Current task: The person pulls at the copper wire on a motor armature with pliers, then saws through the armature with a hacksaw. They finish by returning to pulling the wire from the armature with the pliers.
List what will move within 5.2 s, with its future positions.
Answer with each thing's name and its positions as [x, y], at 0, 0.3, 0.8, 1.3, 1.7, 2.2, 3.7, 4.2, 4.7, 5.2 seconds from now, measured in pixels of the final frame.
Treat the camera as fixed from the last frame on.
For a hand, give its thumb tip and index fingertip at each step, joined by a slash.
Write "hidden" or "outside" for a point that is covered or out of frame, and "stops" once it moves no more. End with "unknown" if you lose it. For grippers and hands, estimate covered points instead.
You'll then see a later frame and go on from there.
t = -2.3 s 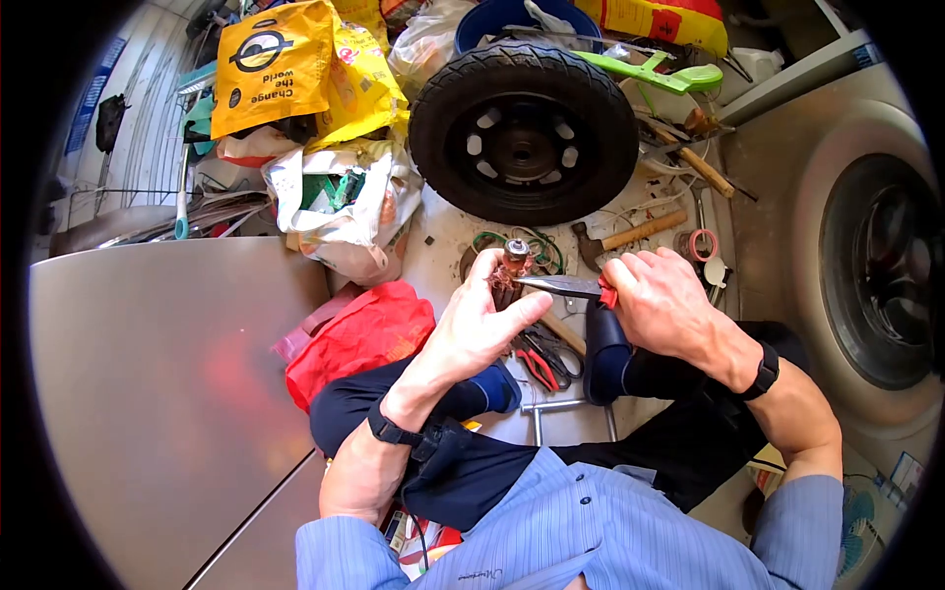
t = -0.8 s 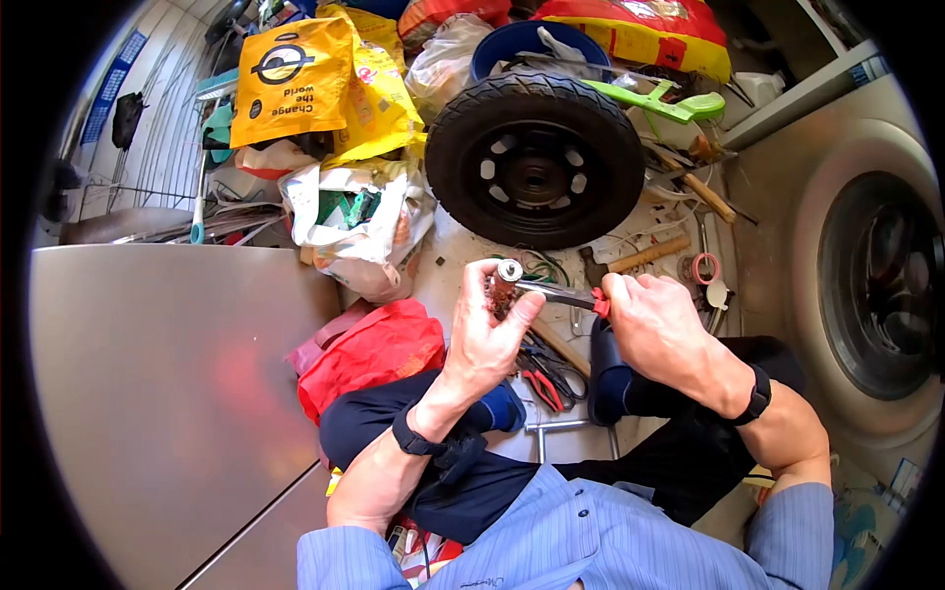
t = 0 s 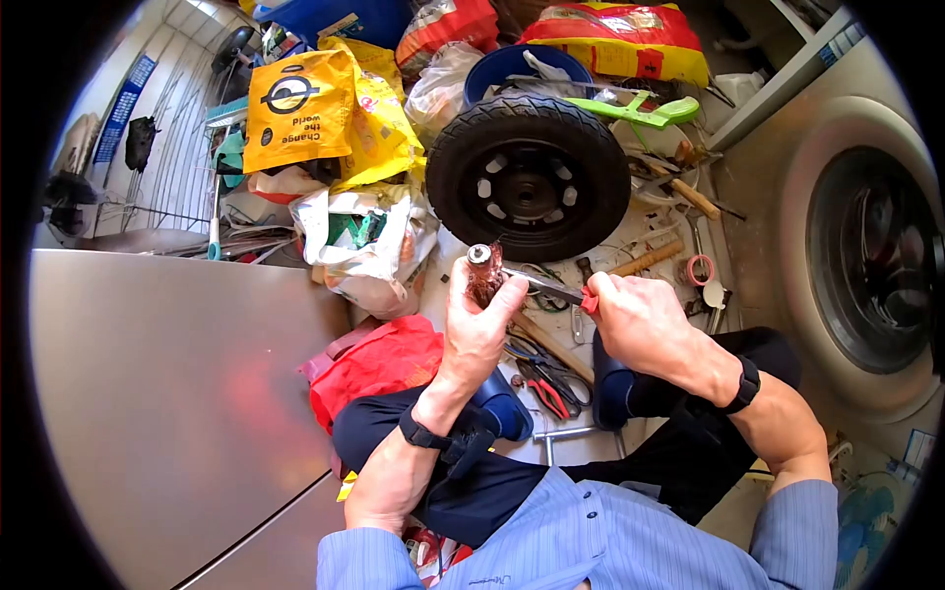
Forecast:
copper-wound motor armature: [484, 274] [452, 268] [451, 260] [436, 261] [356, 257] [418, 255] [460, 256] [461, 269] [437, 263] [460, 255]
red-handled long-nose pliers: [580, 298] [574, 290] [568, 294] [567, 301] [606, 265] [577, 289] [558, 267] [553, 286] [587, 266] [587, 335]
left hand: [521, 274]/[504, 260] [480, 267]/[466, 254] [432, 250]/[454, 235] [412, 239]/[435, 233] [328, 239]/[352, 232] [385, 238]/[425, 225] [428, 233]/[459, 234] [437, 232]/[465, 243] [411, 225]/[447, 236] [437, 245]/[478, 229]
right hand: [599, 304]/[600, 294] [591, 294]/[596, 285] [581, 299]/[588, 288] [583, 306]/[585, 297] [611, 277]/[617, 264] [588, 293]/[590, 283] [578, 275]/[575, 258] [575, 287]/[572, 278] [595, 275]/[604, 265] [604, 339]/[615, 326]

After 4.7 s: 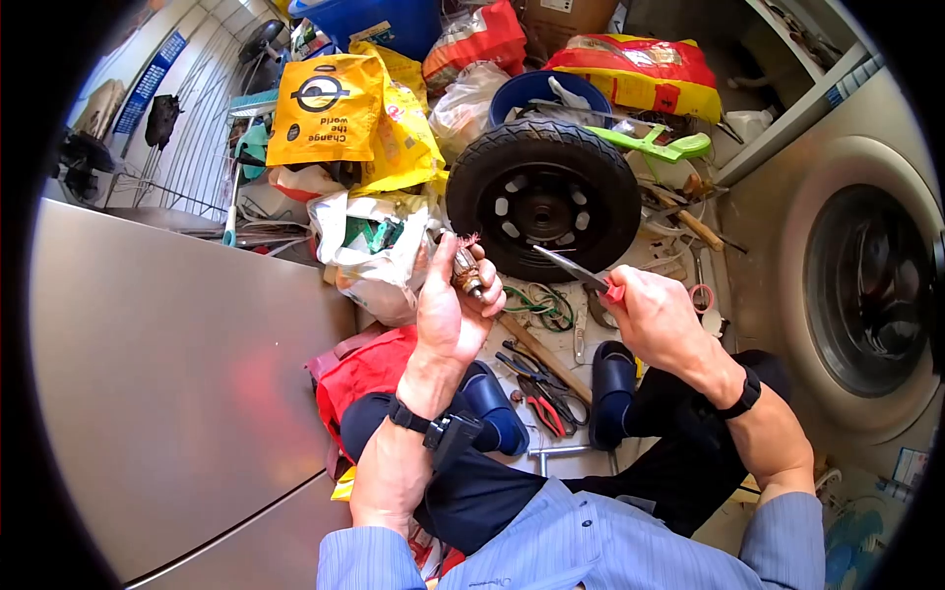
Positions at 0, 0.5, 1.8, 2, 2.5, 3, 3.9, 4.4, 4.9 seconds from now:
copper-wound motor armature: [465, 270] [488, 265] [511, 280] [515, 287] [505, 281] [513, 285] [501, 281] stops
red-handled long-nose pliers: [602, 285] [596, 349] [601, 280] [600, 281] [601, 283] [594, 283] [586, 296] [578, 308] [584, 281]
left hand: [443, 232]/[476, 245] [467, 253]/[507, 242] [530, 293]/[533, 261] [528, 298]/[536, 270] [538, 301]/[528, 281] [549, 303]/[542, 283] [527, 293]/[523, 269] stops
right hand: [609, 293]/[618, 284] [612, 354]/[622, 342] [624, 278]/[619, 237] [624, 281]/[618, 248] [627, 286]/[615, 252] [618, 286]/[612, 250] [610, 301]/[606, 288] [582, 325]/[594, 314] [610, 285]/[604, 268]

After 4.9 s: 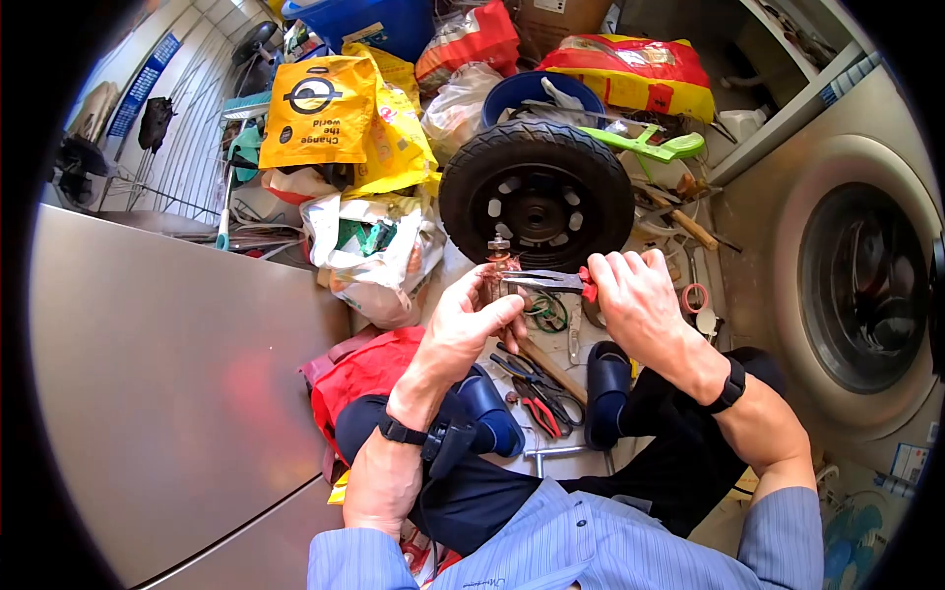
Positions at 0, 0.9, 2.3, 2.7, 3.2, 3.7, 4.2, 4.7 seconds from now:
copper-wound motor armature: [499, 282] [484, 303] [481, 260] [473, 255] [462, 255] [451, 256] [486, 276] [482, 288]
red-handled long-nose pliers: [579, 283] [567, 322] [558, 326] [558, 329] [560, 324] [571, 319] [566, 273] [560, 275]
left hand: [516, 296]/[518, 268] [471, 291]/[512, 292] [435, 205]/[485, 233] [427, 204]/[473, 228] [413, 204]/[469, 226] [404, 208]/[460, 229] [453, 212]/[497, 248] [457, 222]/[493, 260]
right hand: [604, 287]/[598, 269] [561, 338]/[576, 321] [538, 349]/[557, 362] [541, 349]/[559, 366] [548, 340]/[558, 341] [560, 345]/[568, 347] [590, 283]/[581, 262] [580, 273]/[577, 260]

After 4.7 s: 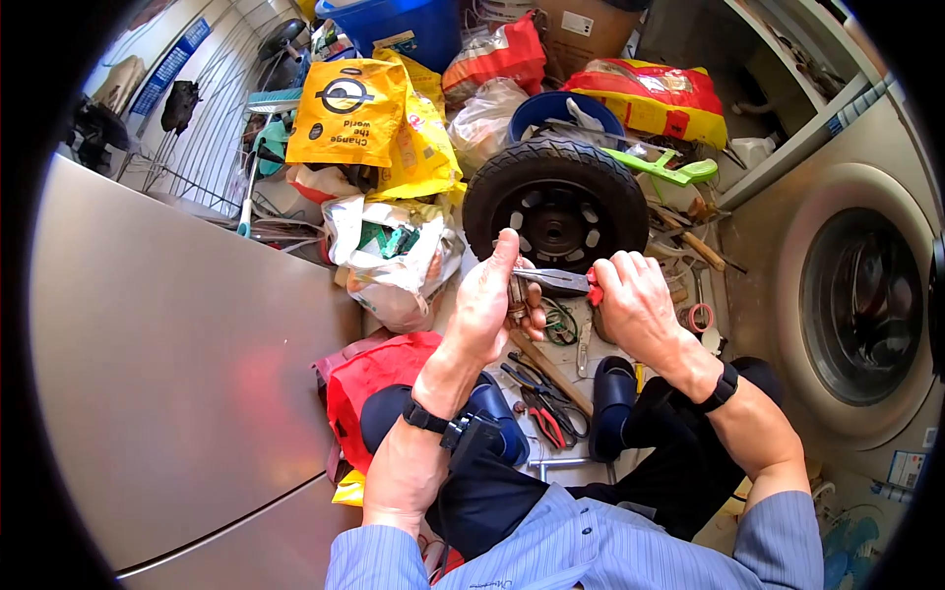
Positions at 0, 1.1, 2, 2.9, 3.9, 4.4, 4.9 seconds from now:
copper-wound motor armature: [517, 291] hidden [542, 275] [530, 277] [525, 293] [519, 286] [518, 264]
red-handled long-nose pliers: [586, 283] [586, 314] [590, 317] [599, 298] [599, 290] [584, 292] [593, 285]
left hand: [499, 227]/[527, 266] [553, 218]/[549, 253] [536, 201]/[559, 231] [514, 214]/[543, 236] [526, 230]/[548, 255] [512, 228]/[532, 246] [483, 216]/[524, 225]
right hand: [604, 283]/[603, 271] [570, 334]/[583, 334] [571, 339]/[575, 349] [601, 307]/[610, 296] [616, 294]/[616, 286] [595, 301]/[598, 293] [591, 297]/[603, 286]

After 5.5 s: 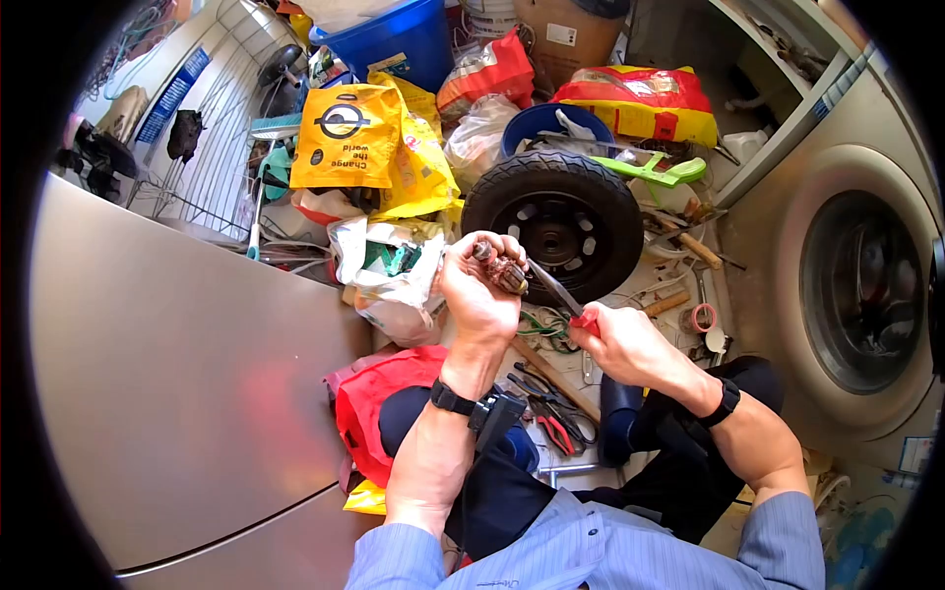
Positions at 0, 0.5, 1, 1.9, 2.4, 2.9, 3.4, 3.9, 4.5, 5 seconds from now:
copper-wound motor armature: [502, 270] [503, 260] [510, 264] [514, 280] [514, 283] [517, 294] [524, 328] [524, 296] [531, 289] [551, 289]
red-handled long-nose pliers: [580, 316] [574, 299] [576, 289] [588, 278] [589, 278] [584, 307] [591, 353] [601, 323] [608, 302] [593, 294]
left hand: [468, 234]/[495, 246] [476, 237]/[492, 224] [498, 252]/[496, 223] [487, 235]/[523, 254] [486, 238]/[523, 255] [501, 245]/[528, 269] [530, 279]/[561, 307] [506, 278]/[543, 262] [516, 273]/[535, 265] [571, 278]/[551, 259]
right hand: [575, 330]/[584, 321] [578, 314]/[587, 303] [584, 297]/[589, 285] [603, 275]/[601, 261] [607, 276]/[603, 265] [590, 314]/[593, 304] [579, 372]/[589, 369] [590, 340]/[596, 336] [595, 318]/[599, 308] [584, 303]/[593, 283]

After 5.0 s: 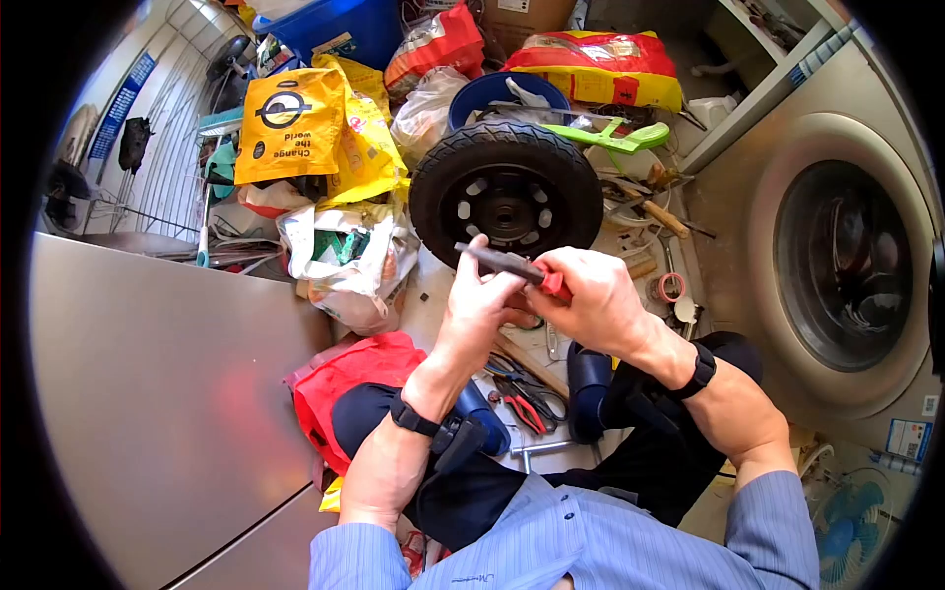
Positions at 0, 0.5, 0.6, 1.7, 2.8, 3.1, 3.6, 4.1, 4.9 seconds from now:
copper-wound motor armature: [496, 274] [518, 272] [515, 275] [521, 278] [514, 280] [535, 301] [518, 301] [511, 309] [520, 292]
red-handled long-nose pliers: [542, 277] [569, 244] [568, 248] [567, 233] [569, 247] [556, 245] [550, 258] stops
left hand: [517, 260]/[498, 239] [536, 288]/[520, 246] [534, 291]/[517, 247] [540, 310]/[513, 248] [510, 278]/[532, 270] [538, 286]/[555, 295] [511, 281]/[528, 278] [492, 293]/[516, 290] [513, 299]/[522, 288]
right hand: [533, 288]/[542, 265] [549, 279]/[552, 262] [546, 285]/[548, 267] [545, 258]/[546, 256] [554, 279]/[557, 265] [543, 273]/[544, 250] [531, 284]/[531, 262] stops

